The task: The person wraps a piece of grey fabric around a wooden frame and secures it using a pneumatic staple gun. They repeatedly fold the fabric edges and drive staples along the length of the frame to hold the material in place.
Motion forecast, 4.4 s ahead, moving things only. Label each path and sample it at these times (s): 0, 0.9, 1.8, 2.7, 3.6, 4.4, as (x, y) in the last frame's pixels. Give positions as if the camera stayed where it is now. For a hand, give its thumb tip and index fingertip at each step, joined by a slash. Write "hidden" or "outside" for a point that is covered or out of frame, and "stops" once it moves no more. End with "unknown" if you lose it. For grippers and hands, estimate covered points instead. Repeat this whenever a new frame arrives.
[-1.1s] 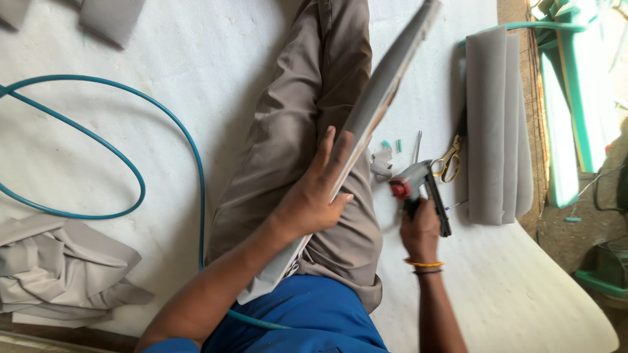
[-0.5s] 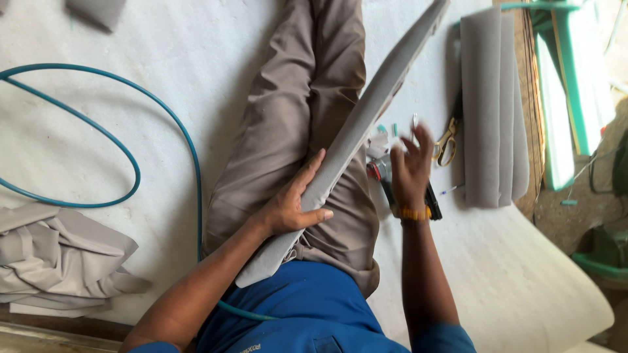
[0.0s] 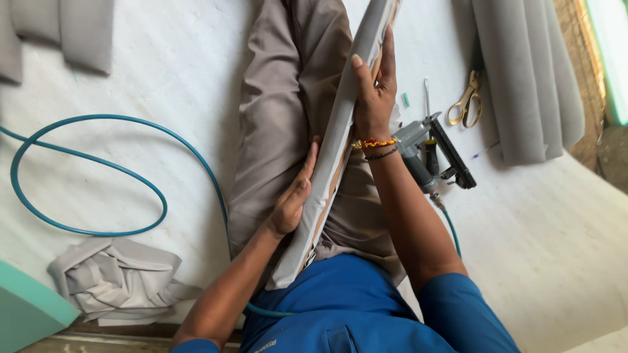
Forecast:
wooden frame wrapped in grey fabric: (341, 127) (342, 115) (355, 129) (356, 125) (359, 124) (354, 108)
grey and red pneumatic staple gun: (427, 149) (427, 149) (451, 176) (418, 198) (444, 159) (438, 151)
left hand: (306, 178)/(315, 141) (330, 187)/(332, 146) (335, 190)/(356, 156) (342, 179)/(336, 139) (344, 170)/(333, 125) (324, 160)/(320, 119)
right hand: (359, 60)/(391, 25) (360, 63)/(388, 26) (441, 196)/(447, 180) (423, 222)/(425, 196) (427, 185)/(443, 171) (380, 49)/(404, 22)

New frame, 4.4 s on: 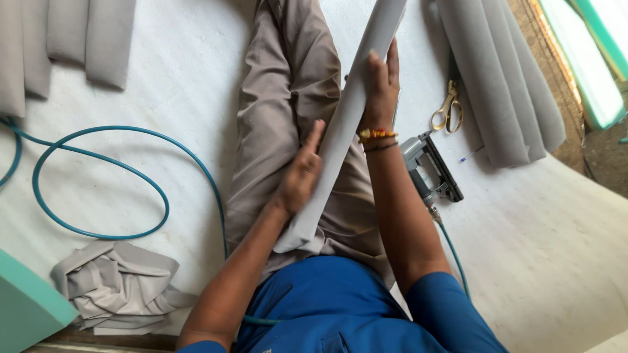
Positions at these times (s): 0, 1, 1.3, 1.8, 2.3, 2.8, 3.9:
wooden frame wrapped in grey fabric: (348, 113) (335, 117) (332, 114) (331, 114) (337, 116) (344, 110) (329, 105)
grey and red pneumatic staple gun: (424, 165) (424, 165) (424, 165) (424, 165) (423, 156) (390, 182) (380, 186)
left hand: (322, 159)/(318, 123) (329, 196)/(317, 140) (326, 189)/(324, 141) (331, 181)/(328, 141) (333, 184)/(334, 145) (336, 180)/(339, 149) (336, 199)/(306, 152)
right hand: (369, 60)/(390, 37) (347, 47)/(365, 24) (340, 46)/(356, 25) (367, 89)/(391, 62) (411, 180)/(427, 171) (407, 201)/(408, 183) (403, 207)/(397, 178)

